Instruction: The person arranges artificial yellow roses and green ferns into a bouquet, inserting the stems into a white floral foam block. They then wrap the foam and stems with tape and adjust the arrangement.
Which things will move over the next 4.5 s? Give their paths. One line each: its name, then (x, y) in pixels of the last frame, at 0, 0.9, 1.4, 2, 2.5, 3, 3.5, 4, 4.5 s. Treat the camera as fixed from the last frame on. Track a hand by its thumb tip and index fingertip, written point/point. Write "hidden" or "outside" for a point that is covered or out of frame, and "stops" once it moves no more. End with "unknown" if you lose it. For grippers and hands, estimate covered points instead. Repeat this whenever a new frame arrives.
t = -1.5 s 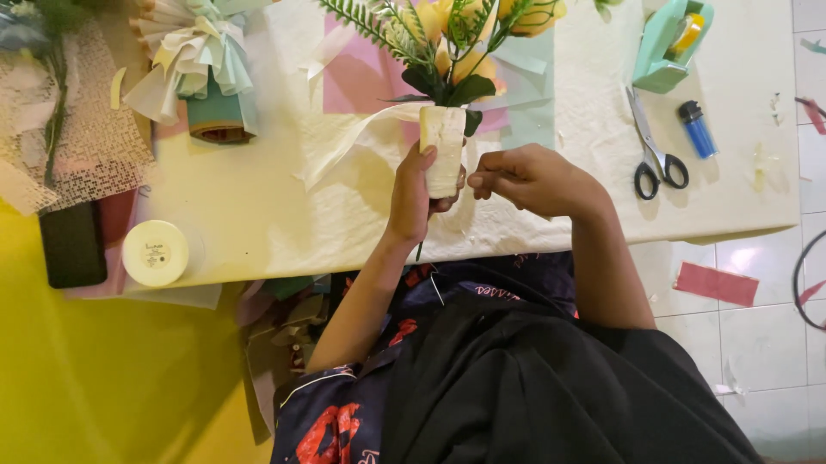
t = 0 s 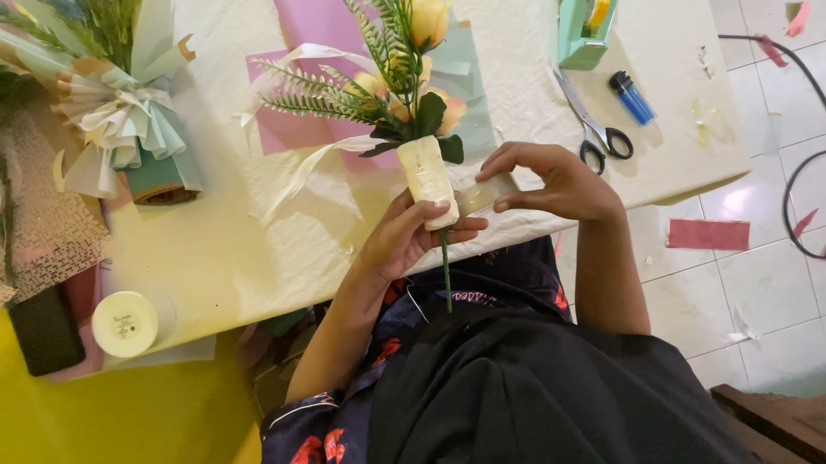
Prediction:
yellow rose and fern bouquet in foam block: (410, 110) (331, 101) (367, 106) (363, 104) (327, 102) (398, 115) (356, 99) (327, 87) (334, 104)
black-handled scissors: (590, 125) (542, 212) (468, 249) (460, 249) (549, 157) (542, 151) stops
roll of clear tape: (488, 195) (400, 135) (419, 177) (421, 171) (376, 162) (438, 183) outside outside outside
left hand: (446, 205)/(456, 193) (400, 201)/(407, 168) (405, 245)/(418, 195) (407, 232)/(423, 188) (356, 226)/(397, 170) (395, 241)/(411, 197) (388, 208)/(397, 185) (405, 179)/(388, 163) (407, 201)/(378, 165)
right hand: (491, 211)/(479, 178) (538, 254)/(536, 239) (523, 279)/(466, 276) (510, 287)/(456, 279) (558, 191)/(579, 164) (422, 228)/(436, 205) outside (486, 70)/(488, 53) (419, 181)/(421, 170)

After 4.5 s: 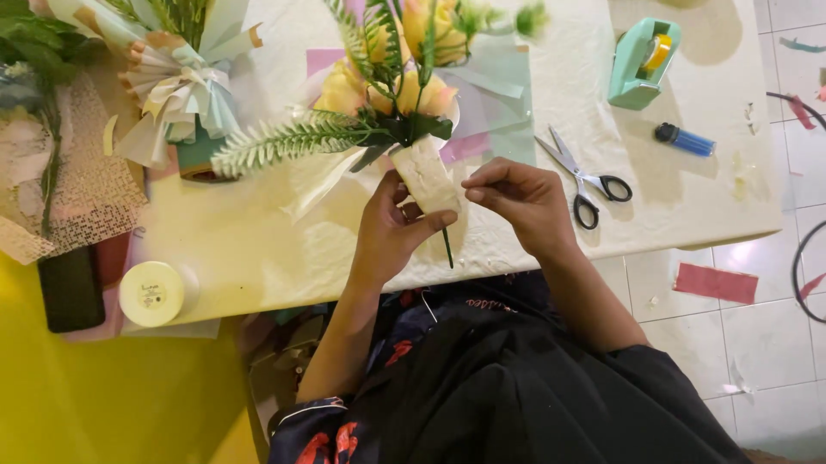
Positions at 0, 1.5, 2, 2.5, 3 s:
yellow rose and fern bouquet in foam block: (398, 110) (426, 110) (464, 154) (471, 163) (514, 157)
left hand: (455, 213)/(428, 174) (438, 183)/(403, 167) (466, 240)/(437, 183) (447, 250)/(446, 213) (390, 193)/(382, 137)
right hand: (468, 195)/(471, 185) (451, 204)/(463, 160) (458, 223)/(471, 196) (462, 223)/(478, 188) (492, 195)/(515, 145)

